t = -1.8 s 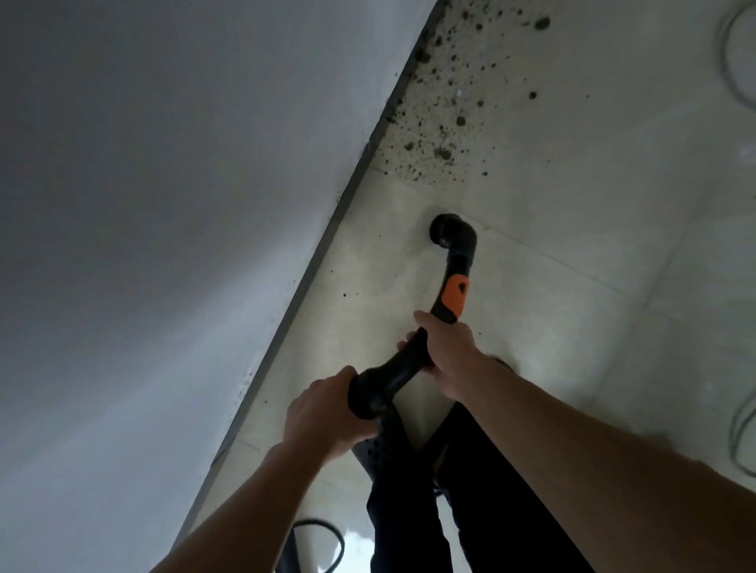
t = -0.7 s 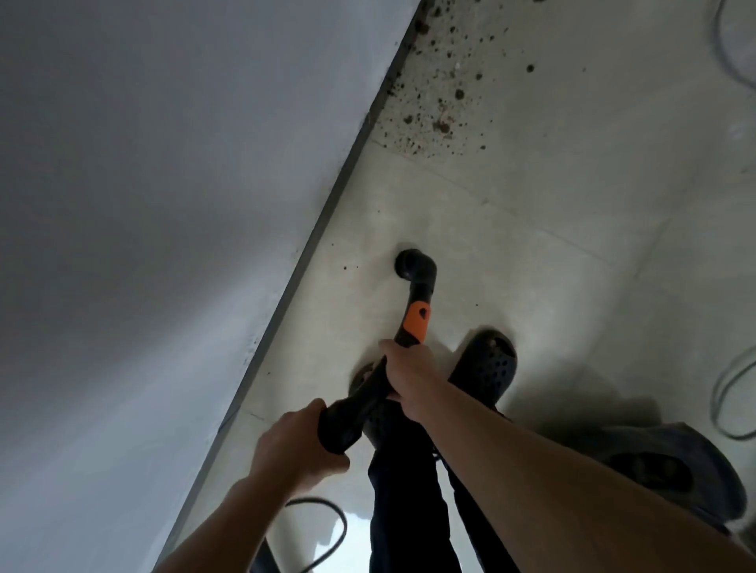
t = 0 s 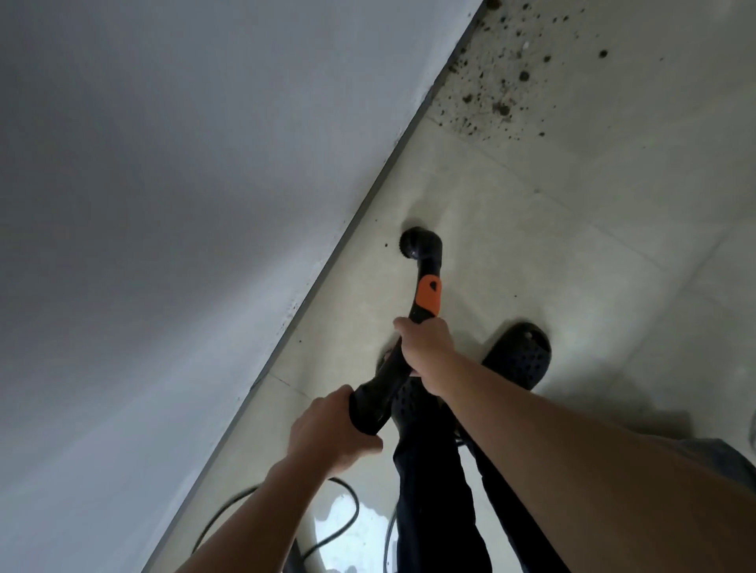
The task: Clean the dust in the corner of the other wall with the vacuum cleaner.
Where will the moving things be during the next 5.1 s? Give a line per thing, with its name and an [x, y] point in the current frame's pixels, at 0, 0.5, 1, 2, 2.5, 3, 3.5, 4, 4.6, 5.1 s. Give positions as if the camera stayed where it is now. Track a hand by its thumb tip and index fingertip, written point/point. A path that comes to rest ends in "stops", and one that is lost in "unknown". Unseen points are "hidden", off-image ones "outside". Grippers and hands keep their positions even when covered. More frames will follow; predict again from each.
black vacuum hose wand with orange tab: [422, 317] [389, 287] [527, 365] [572, 169] [614, 91] [556, 133] [551, 175] [520, 152] [487, 167] [499, 150]
left hand: [374, 443]/[356, 416] [360, 413]/[340, 393] [425, 429]/[421, 385] [498, 278]/[493, 260] [549, 213]/[533, 189] [497, 253]/[483, 233] [470, 288]/[459, 266] [443, 270]/[438, 246] [428, 291]/[420, 270] [444, 279]/[435, 256]
right hand: [395, 325]/[403, 334] [363, 291]/[377, 302] [494, 358]/[499, 370] [529, 185]/[532, 194] [571, 116]/[575, 124] [519, 154]/[524, 163] [511, 197]/[516, 202] [479, 170]/[485, 180] [446, 193]/[453, 202] [462, 175]/[469, 183]

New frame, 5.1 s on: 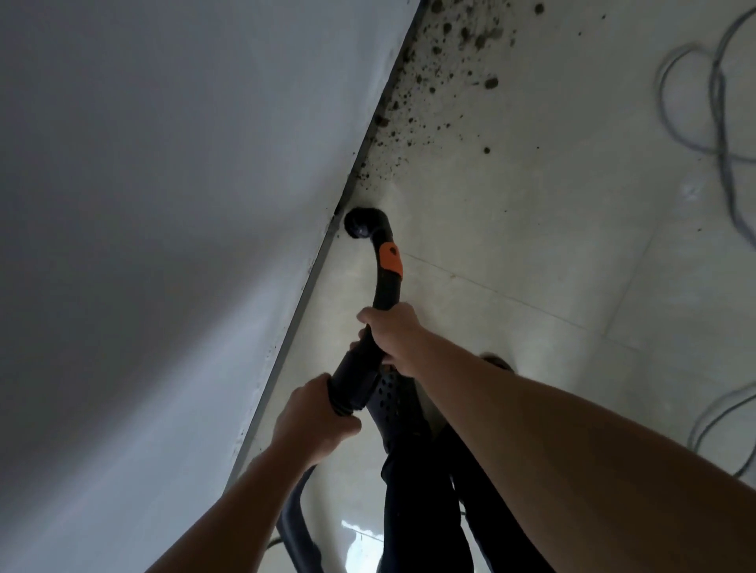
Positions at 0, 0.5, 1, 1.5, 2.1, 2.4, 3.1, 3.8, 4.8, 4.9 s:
black vacuum hose wand with orange tab: [387, 292] [565, 292] [497, 249] [581, 192] [478, 173] [443, 163] [402, 259] [458, 239] [394, 288] [405, 266]
left hand: [351, 427]/[344, 402] [473, 360]/[461, 338] [424, 347]/[410, 324] [500, 280]/[491, 262] [435, 288]/[422, 274] [426, 283]/[406, 274] [407, 393]/[392, 378] [424, 362]/[411, 342] [394, 428]/[378, 408] [398, 399]/[382, 378]
right hand: [358, 319]/[370, 319] [512, 299]/[517, 304] [452, 266]/[462, 271] [533, 211]/[541, 216] [444, 201]/[453, 203] [415, 191]/[427, 191] [379, 294]/[395, 287] [431, 263]/[441, 263] [370, 323]/[385, 318] [378, 298]/[395, 293]

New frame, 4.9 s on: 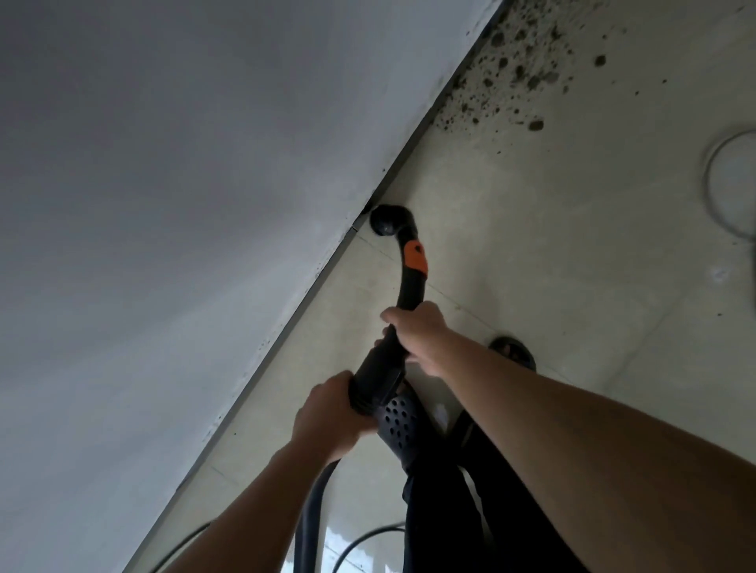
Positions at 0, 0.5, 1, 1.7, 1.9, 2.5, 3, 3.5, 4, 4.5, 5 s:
black vacuum hose wand with orange tab: [410, 293] [431, 261] [613, 178] [528, 130] [508, 121] [484, 172] [574, 180] [532, 210] [494, 147] [650, 139] [576, 110]
left hand: [374, 424]/[364, 400] [359, 371]/[352, 346] [527, 266]/[515, 236] [459, 240]/[448, 210] [446, 237]/[434, 210] [447, 295]/[437, 271] [498, 283]/[494, 262] [470, 311]/[459, 289] [443, 265]/[431, 242] [571, 227]/[557, 212] [503, 208]/[490, 184]
right hand: [377, 319]/[395, 316] [393, 279]/[404, 282] [563, 202]/[565, 210] [486, 155]/[491, 164] [471, 148]/[477, 155] [454, 196]/[464, 206] [535, 198]/[542, 210] [500, 224]/[506, 238] [462, 168]/[469, 176] [598, 164]/[600, 176] [530, 133]/[534, 145]

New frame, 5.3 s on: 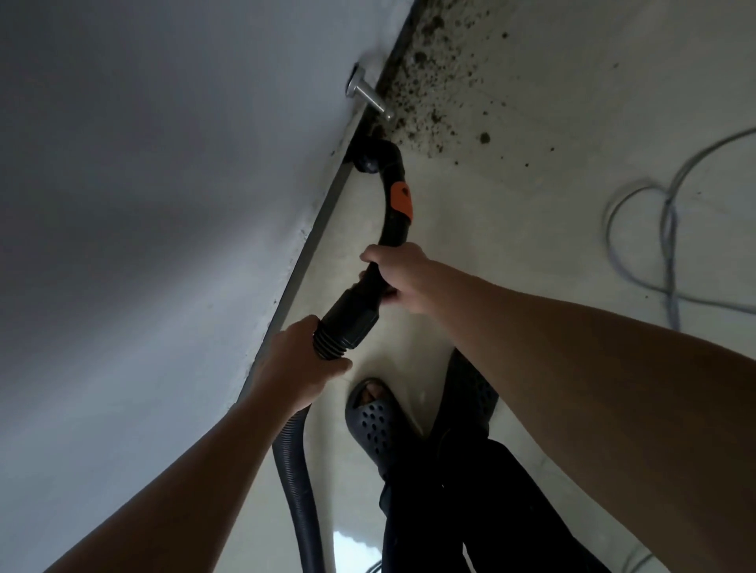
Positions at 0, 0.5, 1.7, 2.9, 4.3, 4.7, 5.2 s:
black vacuum hose wand with orange tab: [393, 234] [429, 253] [539, 277] [602, 186] [549, 177] [480, 193] [500, 132]
left hand: [350, 364]/[330, 343] [377, 377]/[357, 357] [446, 376]/[434, 353] [525, 294]/[508, 275] [467, 292]/[451, 271] [429, 329]/[413, 302] [449, 262]/[430, 240]
right hand: [363, 261]/[376, 261] [397, 278]/[408, 280] [490, 296]/[496, 302] [550, 213]/[553, 221] [500, 206]/[507, 214] [447, 225]/[457, 229] [463, 165]/[472, 170]

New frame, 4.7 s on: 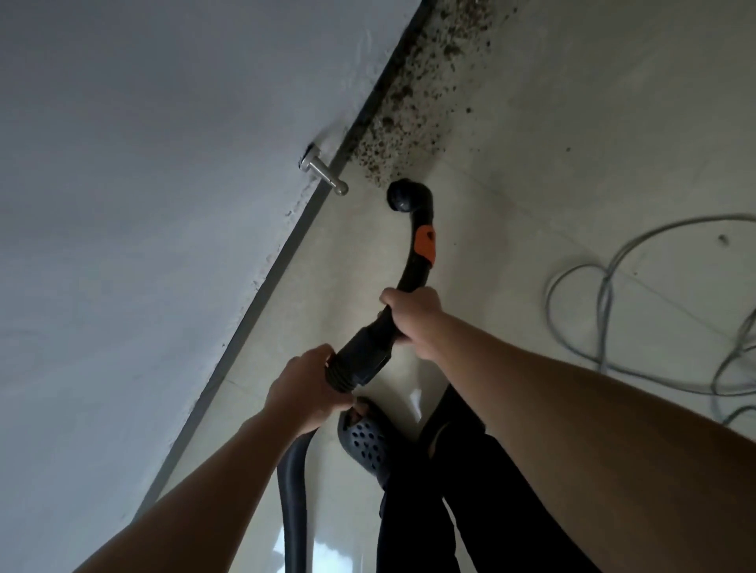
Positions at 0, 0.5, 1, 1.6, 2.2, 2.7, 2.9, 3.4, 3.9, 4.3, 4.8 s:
black vacuum hose wand with orange tab: [413, 276] [435, 224] [414, 229] [390, 225] [491, 225] [435, 203] [493, 192] [445, 157] [457, 128] [403, 206] [416, 307]
left hand: [349, 402]/[338, 375] [375, 341]/[361, 317] [368, 353]/[352, 330] [353, 353]/[338, 330] [414, 327]/[401, 303] [365, 317]/[355, 290] [409, 290]/[400, 267] [402, 276]/[389, 252] [420, 248]/[407, 229] [364, 330]/[355, 301] [298, 450]/[310, 400]
right hand: [381, 301]/[394, 302] [401, 247]/[413, 248] [384, 258]/[396, 261] [362, 253]/[375, 255] [452, 247]/[460, 255] [398, 224]/[408, 234] [450, 216]/[456, 226] [414, 185]/[424, 196] [427, 159]/[438, 168] [372, 232]/[385, 239] [512, 316]/[508, 337]

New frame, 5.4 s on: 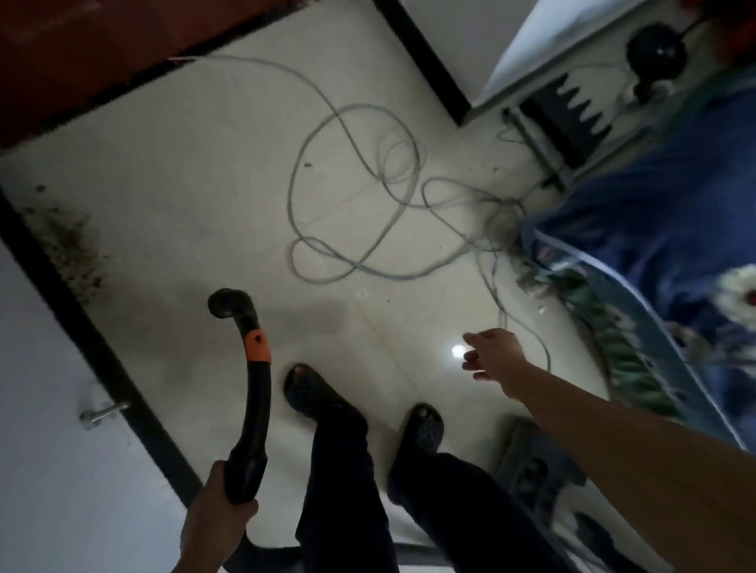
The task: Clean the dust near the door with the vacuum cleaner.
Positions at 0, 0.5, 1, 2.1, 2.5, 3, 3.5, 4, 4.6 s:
black vacuum hose wand with orange tab: [257, 388] [462, 351] [558, 400] [555, 416] [538, 397] [441, 377] [340, 328] [239, 283] [176, 259]
grey vacuum canister with orange knobs: [579, 514] [579, 514] [579, 514] outside outside [747, 520] [717, 484] [717, 484] hidden
left hand: [253, 516]/[237, 484] [410, 431]/[411, 405] [489, 439]/[494, 421] [487, 447]/[497, 425] [466, 434]/[480, 416] [372, 449]/[376, 428] [287, 423]/[278, 396] [218, 393]/[201, 368] [182, 382]/[168, 363]
right hand: [463, 339]/[468, 346] [643, 452]/[641, 457] outside outside outside [709, 533]/[730, 557] [530, 376]/[575, 358] [274, 266]/[300, 248] [164, 258]/[184, 267]

